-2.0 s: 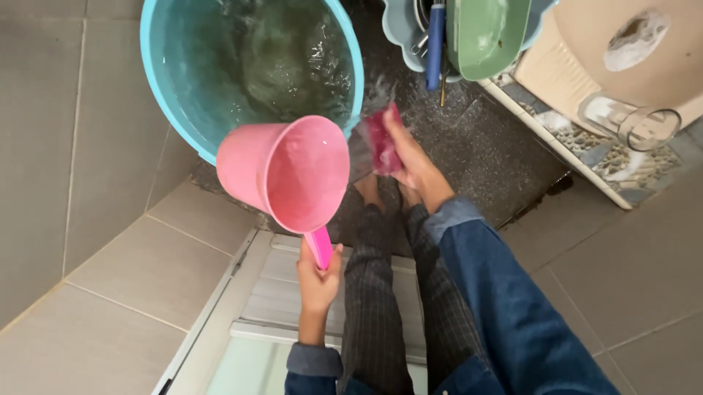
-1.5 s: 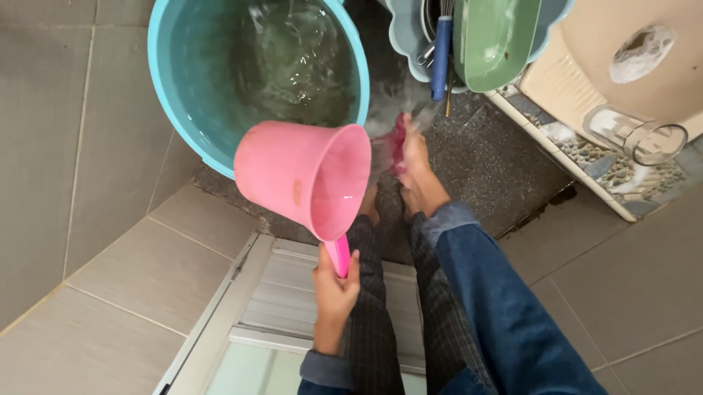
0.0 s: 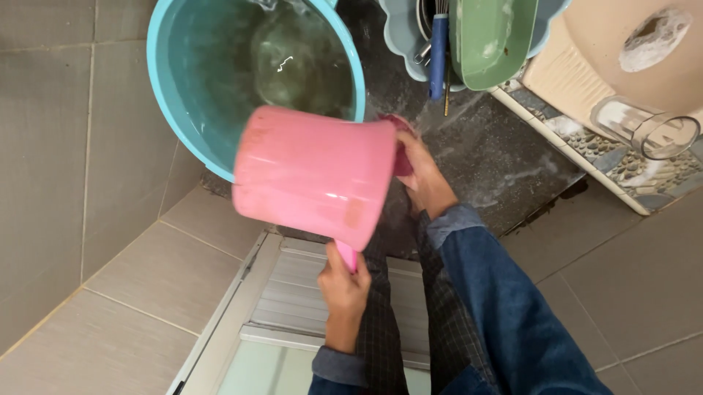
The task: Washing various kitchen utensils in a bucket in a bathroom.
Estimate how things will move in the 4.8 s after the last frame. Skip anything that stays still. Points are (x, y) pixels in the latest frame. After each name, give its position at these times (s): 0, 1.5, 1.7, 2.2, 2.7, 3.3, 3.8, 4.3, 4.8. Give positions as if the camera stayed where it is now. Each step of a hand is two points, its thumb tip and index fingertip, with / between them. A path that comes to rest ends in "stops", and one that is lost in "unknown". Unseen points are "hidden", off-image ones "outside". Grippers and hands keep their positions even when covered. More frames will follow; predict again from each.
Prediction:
pink water dipper: (316, 179) (266, 144) (262, 134) (244, 121) (304, 158) (304, 164) (324, 179) (249, 94) (273, 140)
magenta sponge: (401, 148) (408, 152) (407, 147) (398, 136) (385, 149) (389, 163) (380, 133) (388, 153) (376, 149)
left hand: (357, 251)/(337, 238) (374, 159)/(368, 160) (369, 160)/(357, 160) (294, 189)/(285, 183) (334, 238)/(321, 242) (336, 237)/(323, 241) (335, 248)/(319, 234) (284, 202)/(260, 179) (297, 243)/(294, 233)
right hand: (393, 126)/(382, 120) (413, 117)/(396, 134) (416, 113)/(397, 132) (390, 134)/(375, 124) (396, 112)/(367, 131) (385, 131)/(372, 131) (389, 118)/(371, 136) (397, 118)/(384, 133) (401, 111)/(363, 118)

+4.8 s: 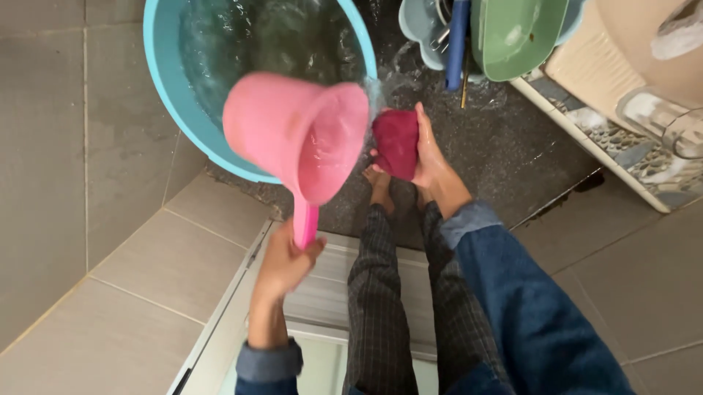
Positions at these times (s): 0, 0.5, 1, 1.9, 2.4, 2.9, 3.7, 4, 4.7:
pink water dipper: (297, 136) (306, 165) (322, 167) (262, 112) (299, 151) (276, 100) (281, 170) stops
magenta sponge: (397, 143) (413, 147) (414, 148) (401, 147) (395, 147) (408, 149) (402, 163) (389, 165) (411, 237)
left hand: (321, 241)/(317, 231) (341, 263)/(334, 241) (347, 269)/(343, 257) (312, 196)/(294, 183) (344, 240)/(332, 221) (295, 176)/(321, 179) (376, 170)/(394, 168) (327, 230)/(337, 219) outside
right hand: (423, 103)/(382, 112) (420, 116)/(413, 124) (418, 126)/(408, 116) (411, 113)/(391, 124) (415, 110)/(381, 112) (415, 119)/(403, 133) (422, 120)/(390, 143) (388, 152)/(381, 136) (387, 242)/(415, 209)

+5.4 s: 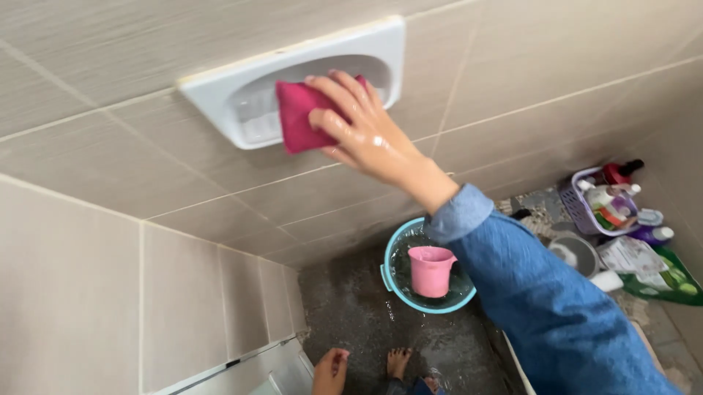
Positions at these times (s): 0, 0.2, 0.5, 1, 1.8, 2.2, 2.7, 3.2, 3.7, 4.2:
pink water dipper: (432, 270) (432, 270) (432, 270) (432, 270) (432, 270) (432, 270) (432, 270) (386, 237) (400, 245) (471, 290)
magenta sponge: (313, 114) (318, 119) (337, 82) hidden hidden hidden hidden hidden hidden hidden
left hand: (346, 353)/(348, 352) (335, 350)/(336, 349) (332, 333)/(334, 328) (363, 291)/(364, 290) (485, 327)/(487, 326) (474, 312)/(474, 310) (421, 243)/(427, 253) (400, 234)/(404, 234) (400, 269)/(396, 272) (467, 315)/(463, 312)
right hand: (322, 154)/(317, 123) (319, 154)/(316, 127) (357, 130)/(347, 100) (486, 317)/(484, 308) (495, 358)/(498, 354) (499, 346)/(525, 346) (502, 346)/(523, 351) (506, 339)/(523, 345) (504, 329)/(521, 327) (501, 334)/(528, 334)

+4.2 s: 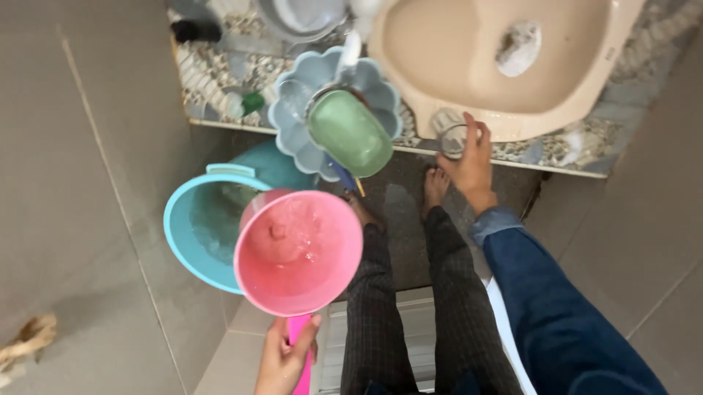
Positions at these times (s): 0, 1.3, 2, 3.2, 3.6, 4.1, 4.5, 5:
pink water dipper: (297, 252) (562, 57) (610, 46) (211, 183) (184, 234) (194, 203) (165, 185) (165, 185)
green plastic container: (349, 133) (349, 133) (349, 133) (349, 133) (333, 112) (323, 58) outside outside
blue-handled whisk and knife: (338, 170) (338, 170) (338, 170) (338, 170) (338, 170) (338, 170) (338, 170) (329, 91)
clear drinking glass: (451, 133) (366, 66) stops
left hand: (316, 319)/(313, 308) (513, 123)/(507, 99) (572, 107)/(565, 77) (273, 241)/(264, 228) (233, 256)/(234, 254) (253, 233)/(242, 228) (227, 233)/(211, 227) (334, 122)/(309, 116)
right hand: (438, 156)/(467, 113) (516, 110)/(513, 107) (565, 97)/(552, 89) (410, 101)/(398, 87) (363, 108)/(366, 97) (363, 71)/(363, 65) outside outside

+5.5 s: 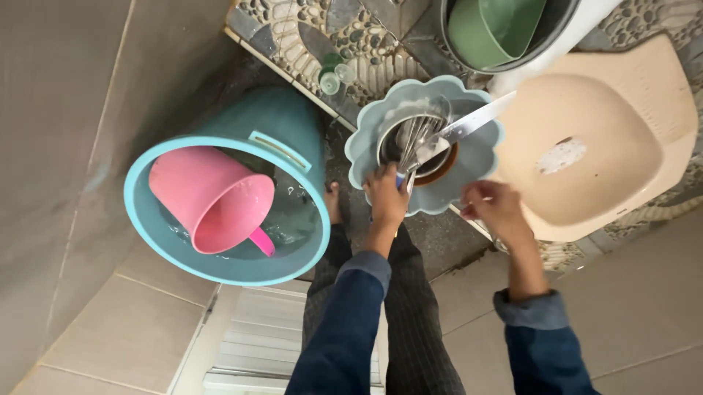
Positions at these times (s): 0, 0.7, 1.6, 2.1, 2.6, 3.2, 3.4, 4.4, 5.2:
blue-handled whisk and knife: (424, 148) (405, 154) (341, 134) (277, 82) (302, 71) outside outside outside outside
stack of bowls with spoons: (418, 147) (415, 141) (426, 133) (407, 97) (432, 141) (448, 142) (451, 140) outside outside
left hand: (405, 181)/(397, 166) (383, 198)/(375, 190) (344, 197)/(334, 188) (303, 154)/(290, 140) (321, 134)/(309, 127) (331, 41)/(325, 15) (313, 36)/(304, 10) (196, 75)/(175, 49) (306, 53)/(291, 41)
right hand: (473, 186)/(464, 191) (437, 154)/(446, 133) (448, 147)/(458, 116) (440, 121)/(451, 90) (460, 161)/(471, 133) (470, 170)/(476, 156) (474, 167)/(479, 153) outside (389, 3)/outside

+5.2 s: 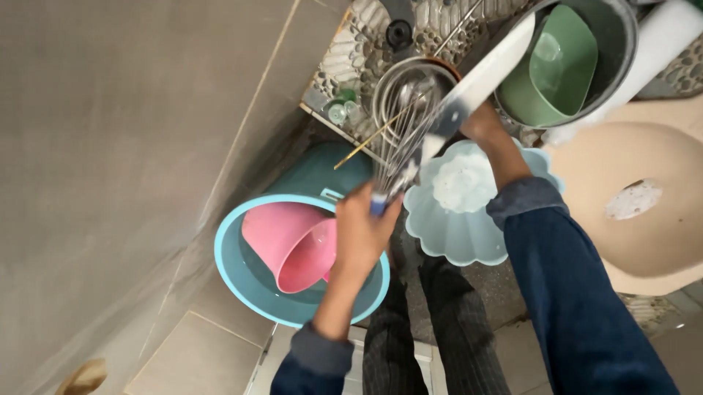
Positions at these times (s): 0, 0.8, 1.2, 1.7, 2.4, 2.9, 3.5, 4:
blue-handled whisk and knife: (420, 137) (438, 102) (440, 104) (436, 145) stops
stack of bowls with spoons: (417, 101) (432, 110) (436, 114) (442, 141) stops
light blue scalloped bowl: (478, 201) (478, 201) (478, 201) (478, 201) (479, 230) (496, 252) (535, 312) (535, 312)
turquoise bucket: (301, 255) (301, 255) (301, 255) (301, 255) (301, 255) (301, 255) (301, 255) (357, 261)
left hand: (400, 197)/(387, 186) (411, 150)/(399, 128) (420, 154)/(404, 131) (427, 227)/(407, 208) (424, 288)/(403, 267) (455, 280)/(422, 249) (422, 309)/(418, 300) (370, 329)/(364, 317)
right hand: (448, 115)/(450, 101) (454, 111)/(470, 96) (461, 135)/(471, 117) (510, 250)/(547, 250) (515, 275)/(531, 265) (526, 269)/(535, 257) (532, 267)/(554, 256) (450, 291)/(460, 280)

